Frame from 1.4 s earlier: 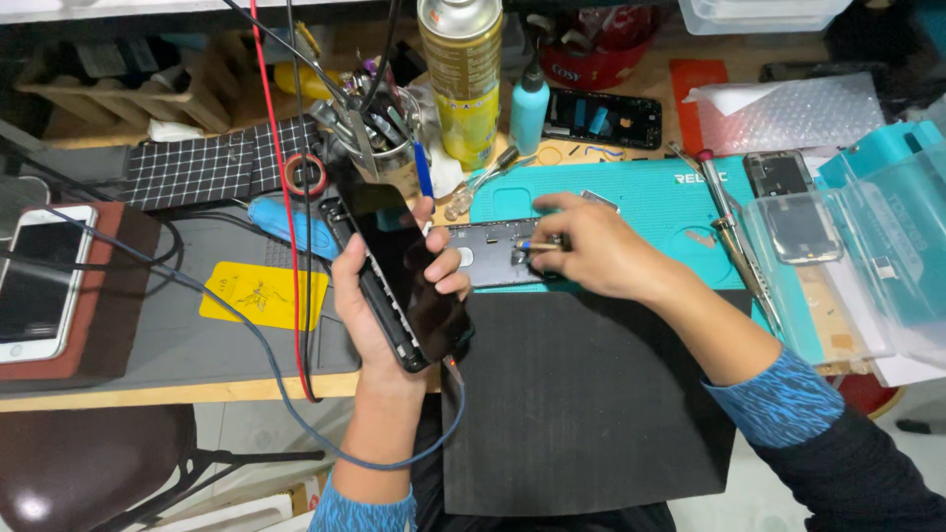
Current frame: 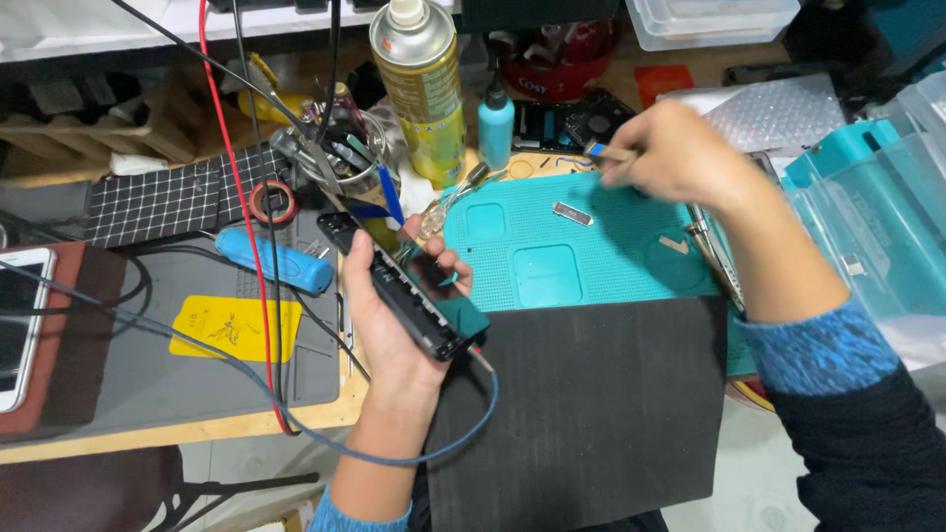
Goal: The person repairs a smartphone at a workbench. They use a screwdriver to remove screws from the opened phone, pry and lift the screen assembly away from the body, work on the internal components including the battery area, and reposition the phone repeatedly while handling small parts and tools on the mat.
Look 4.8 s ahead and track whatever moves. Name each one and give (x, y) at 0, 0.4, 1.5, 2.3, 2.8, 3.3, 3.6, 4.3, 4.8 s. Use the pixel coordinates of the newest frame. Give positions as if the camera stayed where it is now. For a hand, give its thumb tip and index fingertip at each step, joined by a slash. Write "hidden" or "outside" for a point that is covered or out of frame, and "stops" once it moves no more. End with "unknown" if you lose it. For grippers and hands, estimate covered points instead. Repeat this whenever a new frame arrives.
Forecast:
black smartphone: (406, 288) (440, 267) (463, 223) (553, 125) (509, 175) (526, 121) (490, 173) (407, 210) (467, 242)
small screwdriver with blue band: (612, 154) (533, 194) (497, 242) (590, 148) (537, 205) (576, 182) (530, 211) (474, 247) (597, 195)
blue-gray charging cable: (281, 406) (287, 407) (314, 385) (298, 352) (290, 317) (281, 351) (281, 346) (269, 355) (327, 404)
left hand: (356, 234)/(414, 224) (391, 223)/(460, 201) (441, 217)/(485, 205) (471, 291)/(497, 266) (445, 269)/(467, 231) (486, 235)/(475, 163) (535, 259)/(513, 157) (377, 248)/(412, 200) (447, 254)/(479, 233)
right hand: (597, 181)/(596, 167) (528, 209)/(532, 188) (471, 270)/(482, 220) (552, 172)/(579, 108) (510, 226)/(550, 132) (531, 173)/(572, 107) (496, 208)/(528, 165) (458, 246)/(468, 237) (572, 208)/(583, 182)

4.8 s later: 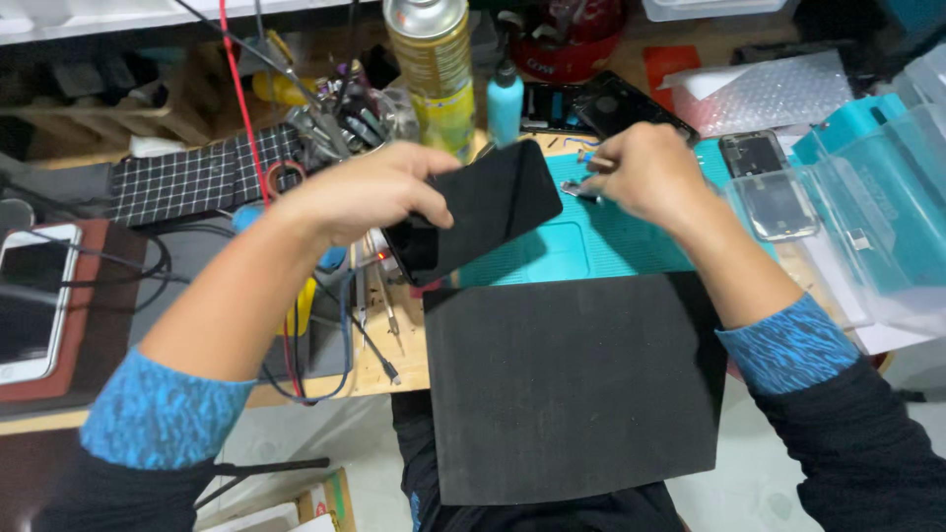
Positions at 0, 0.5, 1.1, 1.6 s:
black smartphone: (473, 211) (526, 235) (541, 238) (547, 230)
small screwdriver with blue band: (597, 161) (598, 147) (611, 168) (613, 187)
blue-gray charging cable: (340, 362) (359, 364) (263, 324) (263, 324)
small metal shield plate: (579, 191) (566, 171) (564, 176) hidden
left hand: (454, 222)/(484, 203) (521, 244)/(555, 224) (530, 283)/(543, 192) (590, 246)/(578, 156)
right hand: (575, 181)/(586, 156) (561, 162)/(577, 142) (599, 178)/(607, 163) (626, 144)/(634, 133)

